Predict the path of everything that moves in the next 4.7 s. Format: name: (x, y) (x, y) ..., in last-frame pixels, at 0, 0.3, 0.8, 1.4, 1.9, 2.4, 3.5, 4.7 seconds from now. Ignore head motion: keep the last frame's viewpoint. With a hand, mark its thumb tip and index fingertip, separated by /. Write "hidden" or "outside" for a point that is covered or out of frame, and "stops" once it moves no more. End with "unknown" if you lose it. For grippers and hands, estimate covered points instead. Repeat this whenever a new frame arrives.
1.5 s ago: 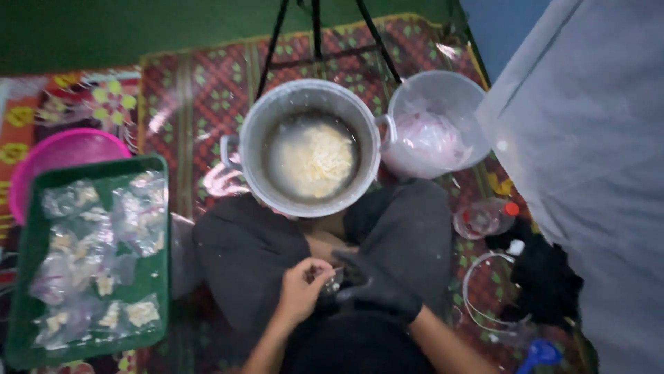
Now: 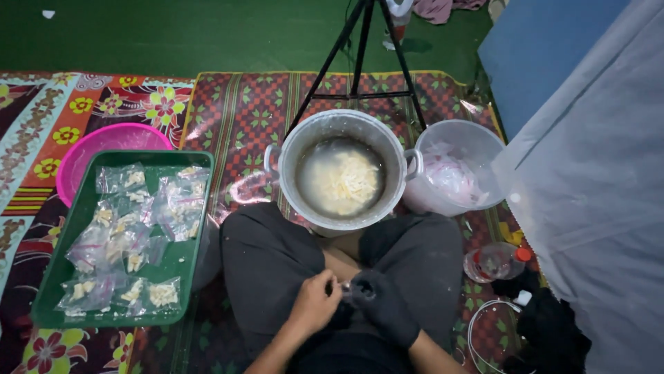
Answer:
small clear zip bag of pale food strips: (347, 290) (345, 292) (350, 284) (388, 175) (363, 177) (370, 173) hidden hidden
small clear zip bag of pale food strips: (143, 257) (143, 257) (143, 257) (143, 257) (143, 257) (143, 257) hidden (338, 281)
left hand: (339, 288)/(334, 291) (338, 297)/(338, 292) (332, 286)/(329, 283) (280, 247)/(265, 232) (276, 249)/(258, 230) (273, 249)/(255, 229) (152, 269)/(128, 251) (322, 283)/(326, 265)
right hand: (355, 293)/(353, 288) (351, 302)/(349, 294) (366, 293)/(357, 278) (413, 181)/(419, 176) (369, 169)/(371, 164) (378, 158)/(382, 157) (447, 231)/(440, 224) (353, 298)/(346, 282)

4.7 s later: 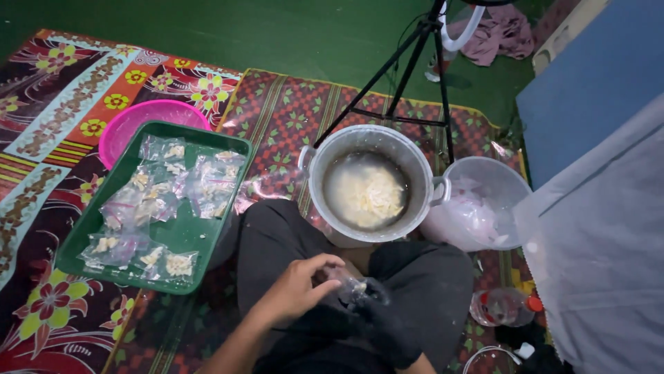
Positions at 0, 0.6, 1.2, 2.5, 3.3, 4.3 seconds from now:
small clear zip bag of pale food strips: (349, 287) (349, 279) (355, 299) (355, 297) (401, 189) (383, 188)
left hand: (333, 286)/(340, 270) (338, 287)/(340, 288) (348, 300)/(346, 304) (337, 296)/(335, 290) (300, 251)/(296, 248) (296, 249)/(291, 247)
right hand: (355, 311)/(351, 293) (362, 295)/(361, 286) (357, 298)/(353, 297) (357, 317)/(356, 291) (420, 196)/(427, 192) (396, 184)/(401, 180)

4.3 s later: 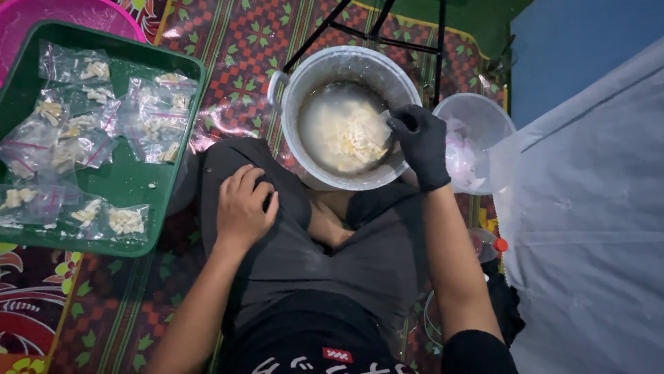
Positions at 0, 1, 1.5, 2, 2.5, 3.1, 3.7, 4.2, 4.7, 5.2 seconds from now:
small clear zip bag of pale food strips: (77, 151) (77, 151) (93, 146) (103, 158) (343, 250) (337, 236) (346, 258) (342, 259) (350, 251) (365, 242)
left hand: (276, 192)/(269, 191) (274, 200)/(269, 193) (123, 176)/(100, 155) (108, 165)/(104, 162) (326, 239)/(328, 238) (329, 254)/(329, 252) (336, 251)/(334, 255) (330, 252)/(326, 251) (330, 248)/(329, 243) (330, 245)/(328, 239)
right hand: (390, 120)/(396, 116) (440, 207)/(449, 195) (408, 220)/(406, 210) (372, 242)/(365, 226) (350, 254)/(345, 236) (343, 258)/(345, 256) (345, 256)/(348, 252) (343, 262)/(346, 261) (352, 267)/(350, 243) (388, 236)/(382, 223)

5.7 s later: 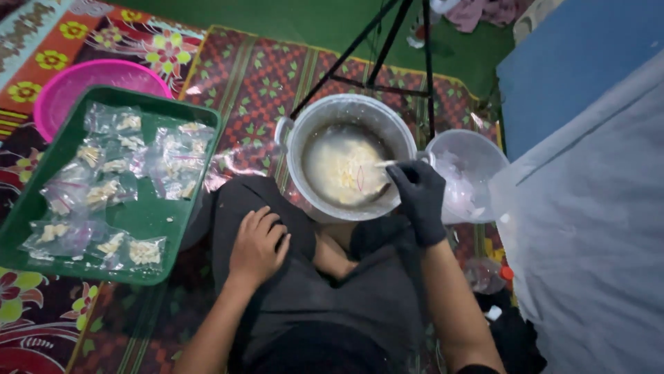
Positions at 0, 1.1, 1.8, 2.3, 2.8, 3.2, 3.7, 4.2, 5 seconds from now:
small clear zip bag of pale food strips: (373, 175) (377, 166) (381, 172) (462, 179) hidden hidden hidden hidden hidden
small clear zip bag of pale food strips: (79, 237) (79, 237) (79, 237) (79, 237) (79, 237) (66, 233) (71, 229) (322, 266) (332, 260)
left hand: (286, 235)/(281, 230) (285, 235)/(279, 232) (284, 234)/(278, 232) (284, 233)/(278, 230) (234, 213)/(230, 208) (119, 227)/(92, 220) (74, 221)/(69, 220) (311, 262)/(312, 256) (325, 272)/(325, 271)
right hand: (389, 171)/(396, 170) (385, 161)/(390, 156) (391, 165)/(396, 161) (456, 190)/(465, 182) (447, 240)/(446, 226) (415, 244)/(416, 236) (392, 257)/(388, 246) (335, 298)/(349, 238) (343, 279)/(344, 276)

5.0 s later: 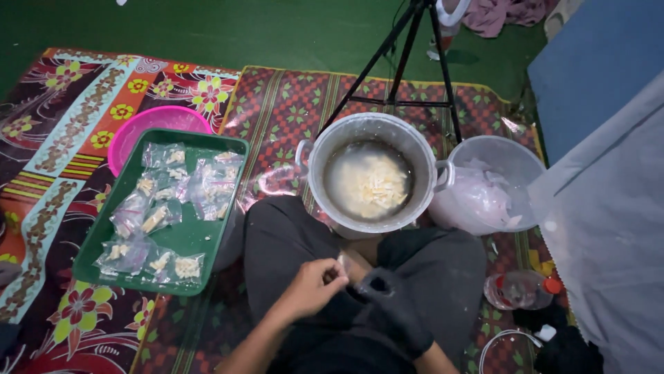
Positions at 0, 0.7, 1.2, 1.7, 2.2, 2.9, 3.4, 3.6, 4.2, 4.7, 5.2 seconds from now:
small clear zip bag of pale food strips: (348, 271) (357, 287) (352, 287) (357, 279) (363, 262) (392, 182) (435, 180) (485, 201) hidden hidden hidden
left hand: (341, 282)/(342, 282) (352, 293)/(346, 295) (350, 291)/(341, 287) (340, 281)/(339, 278) (338, 272)/(334, 268) (296, 250)/(292, 248) (289, 246)/(285, 246) (289, 246)/(285, 245) (262, 236)/(258, 233) (212, 225)/(209, 214) (205, 212)/(202, 211)
right hand: (364, 290)/(365, 288) (361, 291)/(362, 289) (358, 297)/(360, 296) (372, 284)/(366, 261) (394, 268)/(387, 256) (406, 178)/(412, 175) (455, 195)/(462, 192) (493, 218)/(502, 215) (458, 260)/(457, 252) (442, 264)/(440, 254) (405, 283)/(393, 267)

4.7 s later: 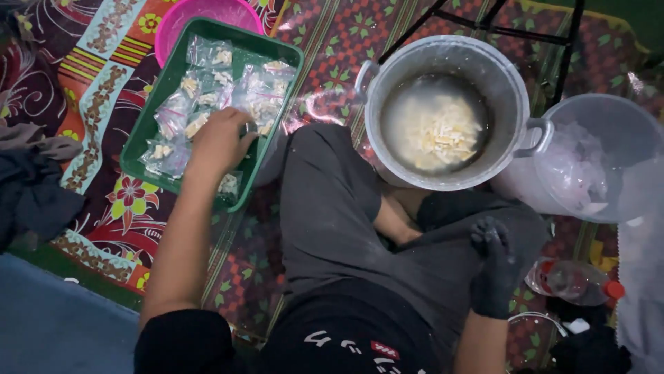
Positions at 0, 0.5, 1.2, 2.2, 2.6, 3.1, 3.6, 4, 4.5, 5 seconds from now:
small clear zip bag of pale food strips: (255, 110) (247, 96) (412, 240) (401, 237) (400, 236) (397, 236) (399, 230) (475, 210) (491, 122) (496, 142)
left hand: (252, 137)/(249, 124) (246, 124)/(243, 122) (403, 248)/(407, 224) (391, 242)/(391, 238) (389, 233)/(385, 235) (384, 235)/(387, 229) (384, 224)/(383, 220) (376, 211)/(376, 195) (348, 175)/(344, 162) (345, 171)/(341, 161)
right hand: (490, 232)/(491, 220) (446, 246)/(436, 225) (428, 256)/(418, 250) (410, 244)/(415, 244) (416, 245)/(417, 246) (412, 255)/(417, 242) (392, 215)/(399, 202) (508, 220)/(515, 206) (504, 119)/(515, 113) (525, 136)/(531, 131)

